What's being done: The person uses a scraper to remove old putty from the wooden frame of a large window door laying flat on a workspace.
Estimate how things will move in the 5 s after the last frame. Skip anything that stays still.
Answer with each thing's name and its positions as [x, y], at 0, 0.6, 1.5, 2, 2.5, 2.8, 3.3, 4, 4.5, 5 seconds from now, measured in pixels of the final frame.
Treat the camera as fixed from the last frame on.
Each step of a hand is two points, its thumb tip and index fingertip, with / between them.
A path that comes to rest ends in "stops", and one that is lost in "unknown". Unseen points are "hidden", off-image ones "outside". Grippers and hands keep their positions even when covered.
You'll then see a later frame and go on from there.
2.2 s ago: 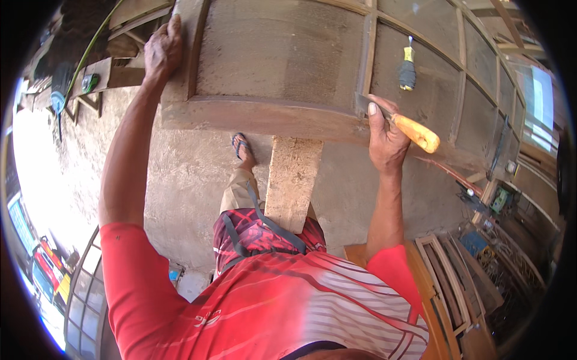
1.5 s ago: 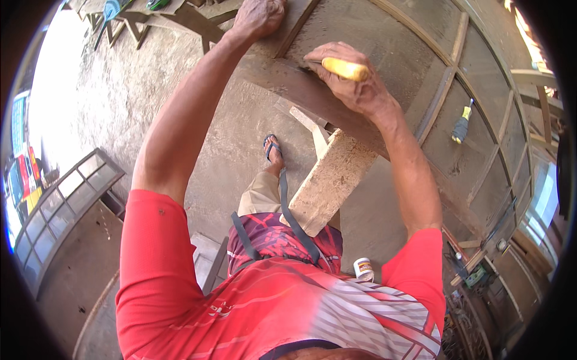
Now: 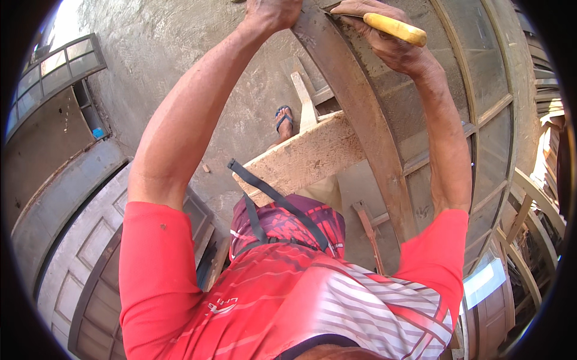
yellow-handled putty scraper: [377, 22] [394, 60] [424, 185] [386, 11] [359, 65] [332, 22] [321, 8] [450, 82] [394, 165] [428, 25]
right hand: [363, 23]/[341, 12] [376, 62]/[363, 57] [418, 175]/[407, 168] [351, 20]/[348, 10] [354, 44]/[343, 24] [347, 40]/[335, 17] [340, 11]/[329, 5] [391, 87]/[385, 85] [415, 170]/[411, 167] [347, 7]/[339, 7]

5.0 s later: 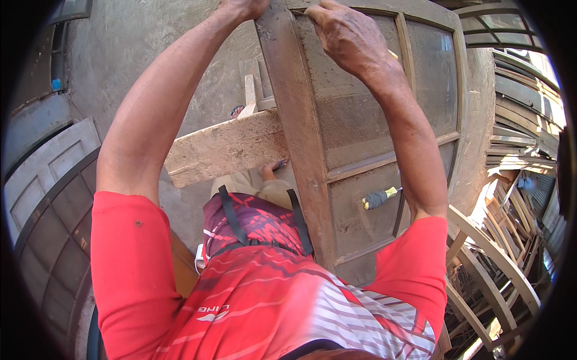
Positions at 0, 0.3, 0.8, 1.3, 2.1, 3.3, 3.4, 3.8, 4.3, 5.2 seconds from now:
yellow-handled putty scraper: [391, 55] [392, 44] [401, 62] [401, 115] [396, 188] [376, 256] [395, 260] [414, 204] [413, 180] [412, 178]
black and yellow screwdriver: [380, 197] [380, 197] [380, 197] [380, 197] hidden [396, 192] [400, 194] [368, 27] [356, 18] [357, 18]
left hand: outside outside outside outside outside [365, 189]/[387, 189] [369, 186]/[390, 186] [354, 39]/[374, 32] [341, 27]/[361, 22] [344, 28]/[362, 21]
right hand: [326, 23]/[319, 21] [319, 20]/[312, 19] [329, 43]/[323, 42] [329, 103]/[332, 96] [341, 181]/[337, 170] [390, 247]/[396, 234] [395, 245]/[404, 234] [413, 183]/[409, 179] [407, 161]/[407, 161] [406, 162]/[407, 158]

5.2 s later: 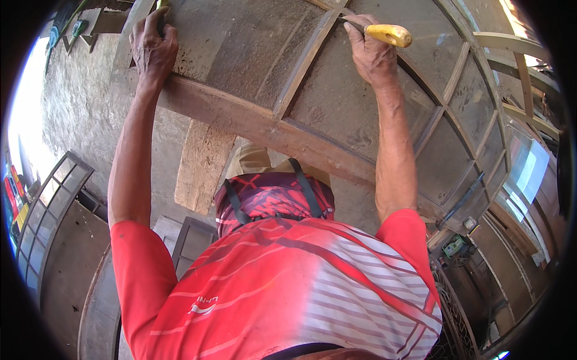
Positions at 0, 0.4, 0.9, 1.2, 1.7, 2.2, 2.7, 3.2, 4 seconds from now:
yellow-handled putty scraper: [375, 31] [348, 76] [319, 130] [357, 94] [372, 50] [367, 29] [301, 155] [364, 95] [349, 24]
black and yellow screwdriver: [161, 11] [162, 11] [161, 14] [164, 17] [161, 10] [162, 17] [165, 23] [165, 9] [162, 11]
right hand: [347, 25]/[347, 20] [324, 69]/[321, 61] [303, 128]/[296, 116] [345, 78]/[343, 59] [354, 40]/[354, 30] [348, 28]/[348, 24] [302, 139]/[291, 124] [360, 95]/[362, 71] [354, 33]/[354, 29]

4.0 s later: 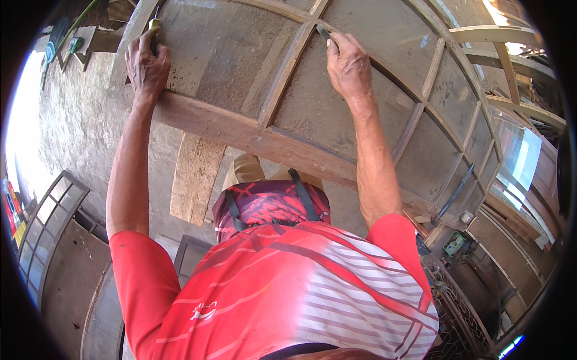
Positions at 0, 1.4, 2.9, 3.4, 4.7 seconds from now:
yellow-handled putty scraper: [325, 34] [275, 130] [301, 88] [288, 122] [319, 146]
black and yellow screwdriver: [154, 31] [156, 28] [168, 41] hidden [152, 39]
left hand: [158, 44]/[157, 26] [160, 42]/[158, 24] [168, 37]/[165, 21] [168, 38]/[165, 20] [260, 94]/[247, 66]
right hand: [330, 41]/[330, 38] [290, 136]/[288, 133] [307, 103]/[311, 105] [295, 140]/[300, 138] [330, 124]/[326, 122]

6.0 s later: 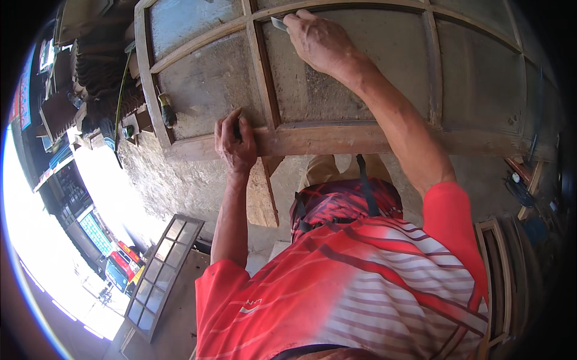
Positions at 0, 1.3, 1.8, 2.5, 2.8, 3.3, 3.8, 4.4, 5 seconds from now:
yellow-handled putty scraper: [280, 24] [281, 119] [322, 130] [231, 104] [175, 64] [177, 94] [177, 97] [190, 143] [279, 141]
black and yellow screwdriver: [167, 109] [167, 109] [167, 109] [151, 113] [151, 126] [150, 127] [151, 126] [155, 127] [168, 108]
left hand: [242, 120]/[239, 109] [242, 118]/[239, 109] [250, 112]/[246, 105] [166, 113]/[150, 106] [160, 128]/[148, 125] [161, 128]/[150, 125] [161, 128]/[150, 125] [164, 124]/[150, 121] [182, 109]/[162, 99]
right hand: [290, 29]/[296, 28] [290, 115]/[295, 112] [318, 132]/[315, 126] [235, 108]/[239, 102] [182, 66]/[188, 64] [182, 91]/[188, 88] [185, 103]/[193, 102] [195, 145]/[197, 138] [273, 128]/[285, 101]

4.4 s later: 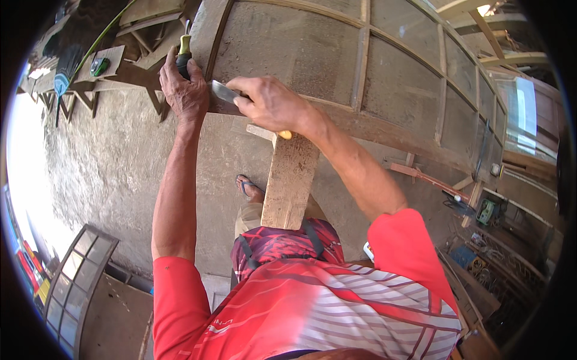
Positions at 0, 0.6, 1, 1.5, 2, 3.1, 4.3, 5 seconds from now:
yellow-handled putty scraper: [231, 95] [352, 128] [337, 59] [354, 28] [354, 29] [357, 27] [357, 30] [356, 65]
black and yellow screwdriver: [184, 54] [237, 38] [267, 59] stops
left hand: [193, 59]/[177, 46] [243, 52]/[237, 24] [327, 67]/[330, 49] [346, 30]/[345, 28] [346, 29]/[347, 26] [348, 28]/[348, 25] [351, 32]/[355, 30] [341, 61]/[344, 61]
right hand: [242, 100]/[240, 95] [360, 114]/[371, 97] [362, 89]/[362, 81] [391, 114]/[394, 114] stops

